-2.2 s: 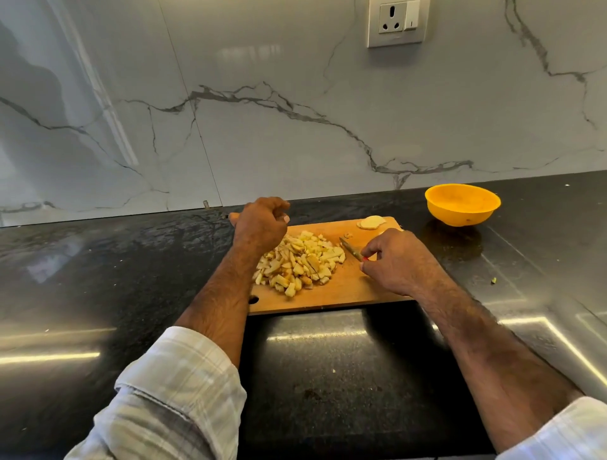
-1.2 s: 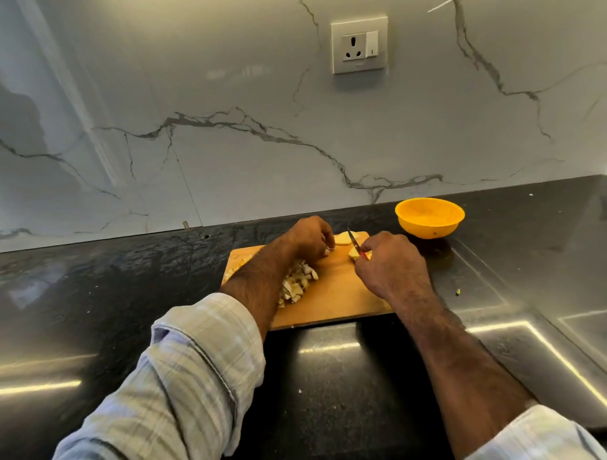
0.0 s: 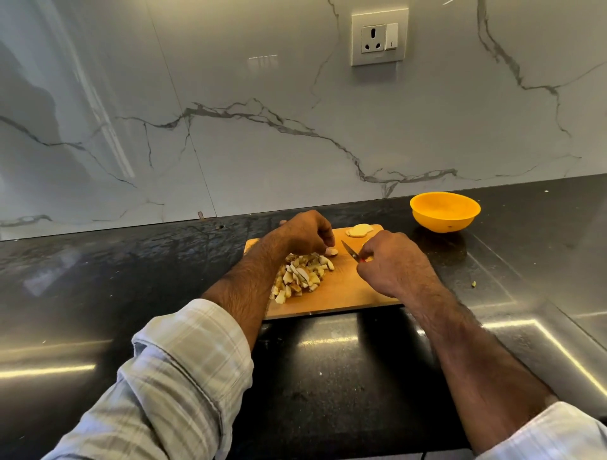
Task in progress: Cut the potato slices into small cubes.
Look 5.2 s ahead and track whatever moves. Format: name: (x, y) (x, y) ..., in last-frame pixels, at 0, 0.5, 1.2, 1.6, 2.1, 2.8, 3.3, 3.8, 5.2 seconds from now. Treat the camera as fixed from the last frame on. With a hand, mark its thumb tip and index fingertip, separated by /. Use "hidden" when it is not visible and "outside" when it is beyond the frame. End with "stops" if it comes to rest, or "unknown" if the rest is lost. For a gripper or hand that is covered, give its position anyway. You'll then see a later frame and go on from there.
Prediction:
small knife with red handle: (358, 258) (347, 264) (345, 264) (342, 263) (358, 259) (349, 261) (344, 261) (356, 257) (352, 262)
left hand: (329, 253)/(332, 248) (331, 252)/(330, 249) (330, 252)/(327, 250) (328, 253)/(326, 254) (333, 251)/(339, 239) (329, 250)/(326, 251) (327, 249)/(326, 250) (325, 247)/(325, 247) (313, 233)/(316, 232)
right hand: (356, 267)/(360, 251) (344, 274)/(348, 257) (346, 269)/(347, 261) (339, 270)/(341, 258) (358, 265)/(359, 256) (347, 266)/(350, 254) (345, 266)/(346, 255) (353, 262)/(357, 250) (352, 265)/(353, 257)

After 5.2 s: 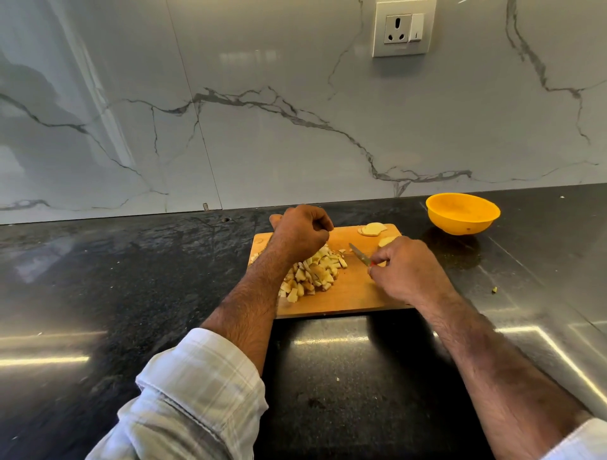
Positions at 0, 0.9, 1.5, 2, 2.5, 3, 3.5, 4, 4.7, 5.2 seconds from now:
small knife with red handle: (367, 262) (404, 237) (395, 238) (386, 248) (373, 266) (366, 269) (363, 271) (361, 267) (391, 273) (385, 277)
thin pale potato slice: (374, 229) (373, 230) (366, 232) (357, 255) (357, 258) (356, 258) (356, 258) (354, 259) (361, 258) (359, 268)
left hand: (326, 230)/(329, 229) (364, 236)/(371, 230) (367, 229)/(365, 221) (348, 255)/(351, 247) (352, 258)/(353, 255) (352, 257)/(352, 255) (347, 256)/(345, 254) (343, 256)/(342, 254) (359, 258)/(361, 249) (353, 262)/(350, 255)
right hand: (368, 265)/(368, 257) (398, 242)/(407, 238) (388, 245)/(396, 240) (382, 257)/(391, 250) (373, 288)/(378, 273) (365, 285)/(371, 275) (362, 282)/(367, 278) (358, 279)/(363, 271) (386, 281)/(393, 271) (381, 285)/(383, 273)

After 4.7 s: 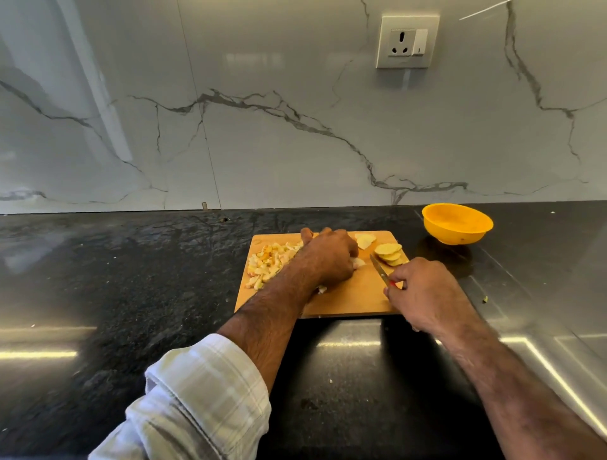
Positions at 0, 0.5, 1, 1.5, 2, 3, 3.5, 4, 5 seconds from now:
small knife with red handle: (387, 279) (381, 282) (358, 273) (361, 280) (369, 271) (383, 253) (382, 246) (388, 248) (361, 266)
irregular potato slice: (365, 241) (365, 241) (365, 241) (365, 241) (365, 241) (365, 241) (358, 243) (361, 247) (349, 259)
left hand: (356, 263)/(358, 255) (350, 266)/(347, 259) (353, 270)/(346, 267) (346, 267)/(341, 264) (340, 257)/(337, 257) (348, 237)/(345, 233) (349, 242)/(350, 236) (356, 249)/(360, 241) (348, 257)/(344, 255)
right hand: (382, 286)/(389, 277) (377, 290)/(379, 279) (356, 289)/(362, 276) (359, 294)/(365, 287) (366, 280)/(371, 275) (382, 260)/(387, 260) (375, 257)/(383, 251) (378, 258)/(387, 251) (357, 273)/(362, 269)

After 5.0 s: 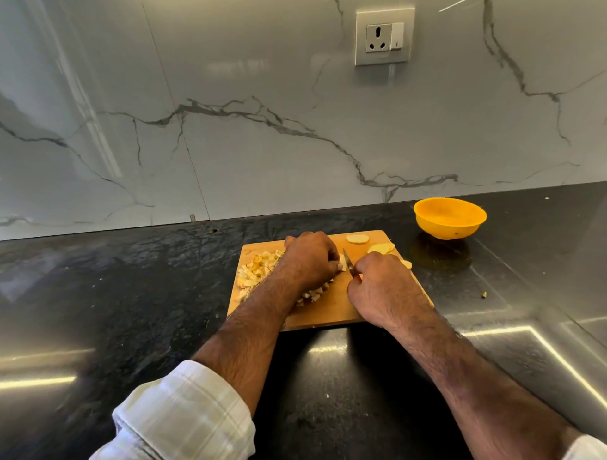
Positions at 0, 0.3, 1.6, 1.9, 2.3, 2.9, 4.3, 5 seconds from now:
small knife with red handle: (353, 270) (348, 273) (340, 271) (369, 267) (373, 269) (357, 279) (359, 263) (358, 262)
left hand: (340, 262)/(337, 260) (334, 264)/(336, 259) (332, 261)/(331, 264) (351, 261)/(336, 251) (341, 266)/(348, 255) (338, 263)/(343, 258) (327, 254)/(328, 254) (315, 241)/(313, 242)
right hand: (349, 278)/(355, 273) (342, 286)/(351, 276) (336, 279)/(343, 274) (366, 273)/(367, 262) (370, 282)/(372, 260) (355, 290)/(361, 280) (356, 272)/(358, 267) (354, 265)/(355, 255)

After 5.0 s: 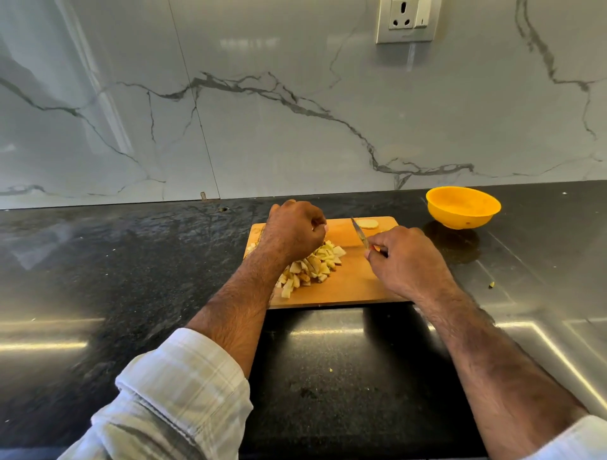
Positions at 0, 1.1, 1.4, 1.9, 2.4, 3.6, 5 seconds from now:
small knife with red handle: (367, 245) (364, 252) (361, 251) (360, 254) (358, 249) (350, 256) (370, 251)
oval potato slice: (367, 223) (353, 242) (353, 242) (352, 242) (348, 242) (347, 243) (356, 248)
left hand: (325, 223)/(323, 224) (349, 242)/(349, 240) (345, 242)/(349, 239) (340, 249)/(346, 243) (332, 242)/(340, 242) (327, 246)/(339, 246) (353, 248)/(340, 243)
right hand: (363, 247)/(365, 238) (359, 267)/(367, 255) (359, 268)/(365, 257) (358, 264)/(362, 259) (357, 257)/(360, 253) (351, 260)/(353, 259) (371, 259)/(370, 247)

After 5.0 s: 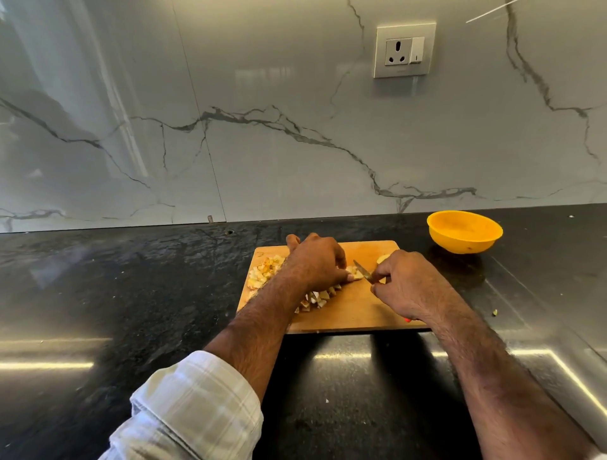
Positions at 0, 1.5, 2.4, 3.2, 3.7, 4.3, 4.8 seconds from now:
small knife with red handle: (370, 277) (357, 283) (369, 271) (403, 243) (400, 241) (375, 278) (368, 285)
round potato slice: (384, 259) (384, 259) (384, 259) (384, 259) (384, 248) (356, 269) (357, 276)
left hand: (353, 273)/(340, 268) (337, 273)/(341, 273) (323, 245)/(325, 242) (374, 271)/(378, 254) (371, 244)/(377, 237) (356, 266)/(351, 262) (350, 276)/(353, 272)
right hand: (370, 285)/(370, 272) (358, 295)/(361, 282) (369, 277)/(371, 267) (403, 241)/(403, 238) (399, 240)/(400, 235) (374, 288)/(377, 275) (368, 298)/(373, 288)

